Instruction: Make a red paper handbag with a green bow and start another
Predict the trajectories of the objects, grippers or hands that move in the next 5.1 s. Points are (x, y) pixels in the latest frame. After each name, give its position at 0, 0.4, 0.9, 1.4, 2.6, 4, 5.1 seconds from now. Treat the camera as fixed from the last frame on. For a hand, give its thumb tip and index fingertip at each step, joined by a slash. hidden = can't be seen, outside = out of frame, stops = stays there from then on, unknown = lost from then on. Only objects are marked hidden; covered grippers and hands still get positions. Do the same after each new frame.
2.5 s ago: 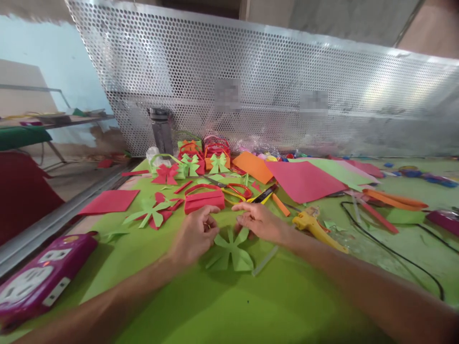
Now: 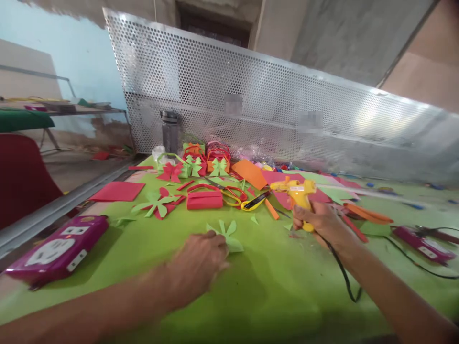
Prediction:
yellow hot glue gun: (298, 193) (255, 201) (247, 210) (240, 213) (239, 220) (237, 220) (250, 213)
right hand: (293, 205)/(293, 208) (256, 219)/(256, 221) (250, 228)/(255, 239) (244, 237)/(255, 242) (243, 243)/(257, 253) (243, 242)/(252, 247) (255, 233)/(260, 234)

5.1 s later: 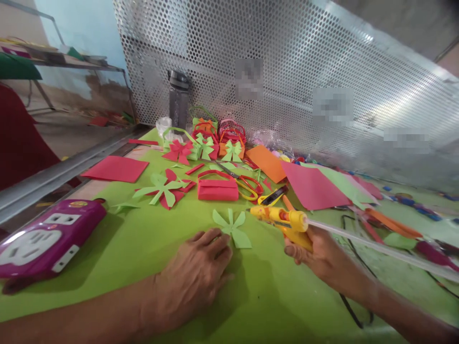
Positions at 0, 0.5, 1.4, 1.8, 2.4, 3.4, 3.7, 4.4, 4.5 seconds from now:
green paper bow cutout: (232, 228) (232, 228) (231, 228) (232, 228) (232, 230) (229, 238) stops
yellow hot glue gun: (287, 222) (302, 217) (308, 237) (309, 242) stops
left hand: (230, 274)/(229, 258) (228, 264)/(231, 254) (229, 265)/(231, 256) (227, 260)/(228, 258) (227, 249)/(227, 252) (224, 245)/(220, 259) (222, 246)/(218, 261) (229, 288)/(222, 273) (229, 288)/(222, 273)
right hand: (282, 242)/(284, 240) (307, 229)/(307, 214) (313, 248)/(321, 265) (265, 247)/(268, 243) (252, 250)/(254, 247) (245, 254)/(241, 245) (236, 246)/(237, 247) (240, 244)/(241, 253) (240, 244)/(241, 254)

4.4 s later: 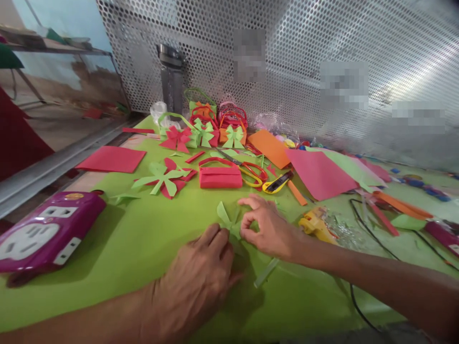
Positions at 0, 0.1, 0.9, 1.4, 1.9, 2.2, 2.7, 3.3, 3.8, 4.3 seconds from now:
left hand: (236, 272)/(228, 259) (236, 272)/(229, 259) (242, 275)/(236, 247) stops
right hand: (245, 231)/(247, 239) (246, 230)/(247, 240) (245, 229)/(244, 239) (260, 208)/(261, 216) (247, 217)/(250, 218) (246, 216)/(239, 218) (246, 230)/(236, 230) (237, 226)/(242, 223) (239, 222)/(237, 225) (245, 227)/(237, 227)

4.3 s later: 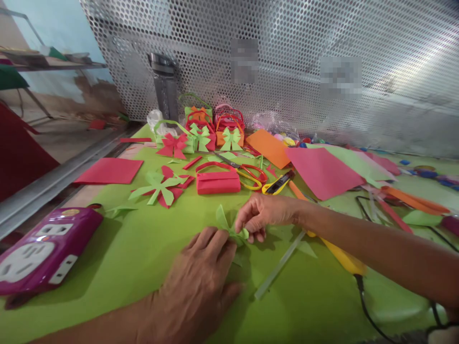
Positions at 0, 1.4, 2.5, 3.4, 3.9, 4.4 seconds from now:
right hand: (243, 234)/(236, 234) (242, 238)/(241, 235) (245, 229)/(246, 232) (238, 230)/(243, 230) stops

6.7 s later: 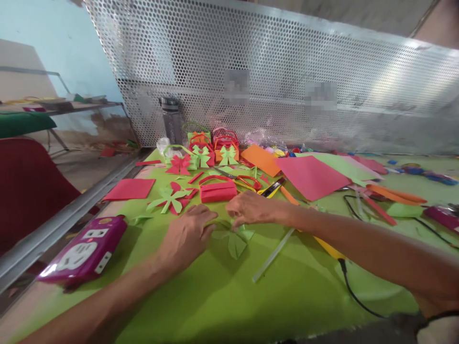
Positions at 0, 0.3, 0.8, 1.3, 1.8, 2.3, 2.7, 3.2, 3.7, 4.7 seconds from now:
yellow hot glue gun: (320, 242) (320, 242) (320, 242) (320, 242) (313, 226) (321, 204) (267, 223) (255, 229) stops
left hand: (212, 222)/(217, 225) (210, 225)/(230, 230) (211, 229)/(227, 237) (211, 227)/(224, 233) (207, 226)/(224, 232) (206, 229)/(225, 233) (210, 230)/(224, 237) stops
right hand: (229, 229)/(235, 220) (221, 234)/(229, 218) (221, 236)/(229, 216) (281, 201)/(291, 203) (314, 238)/(312, 221) (319, 216)/(316, 202) (269, 240)/(271, 243) (261, 244)/(267, 250) (260, 244)/(257, 252) (260, 244)/(263, 250)

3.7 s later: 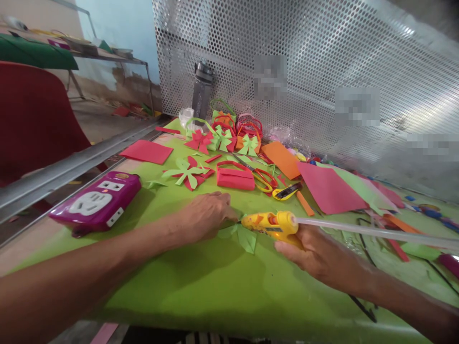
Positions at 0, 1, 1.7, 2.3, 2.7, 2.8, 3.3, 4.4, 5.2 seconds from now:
yellow hot glue gun: (276, 226) (276, 226) (276, 227) (279, 226) (280, 228) (281, 228) (294, 231) (315, 224) (322, 229)
left hand: (217, 216)/(232, 225) (218, 215)/(233, 223) (231, 215)/(235, 223) stops
right hand: (278, 242)/(272, 249) (276, 242)/(277, 248) (276, 243)/(278, 251) (279, 243)/(278, 248) (280, 245)/(279, 251) (280, 244)/(278, 248) (290, 247)/(292, 256) (325, 239)/(310, 227) (268, 242)/(259, 239)

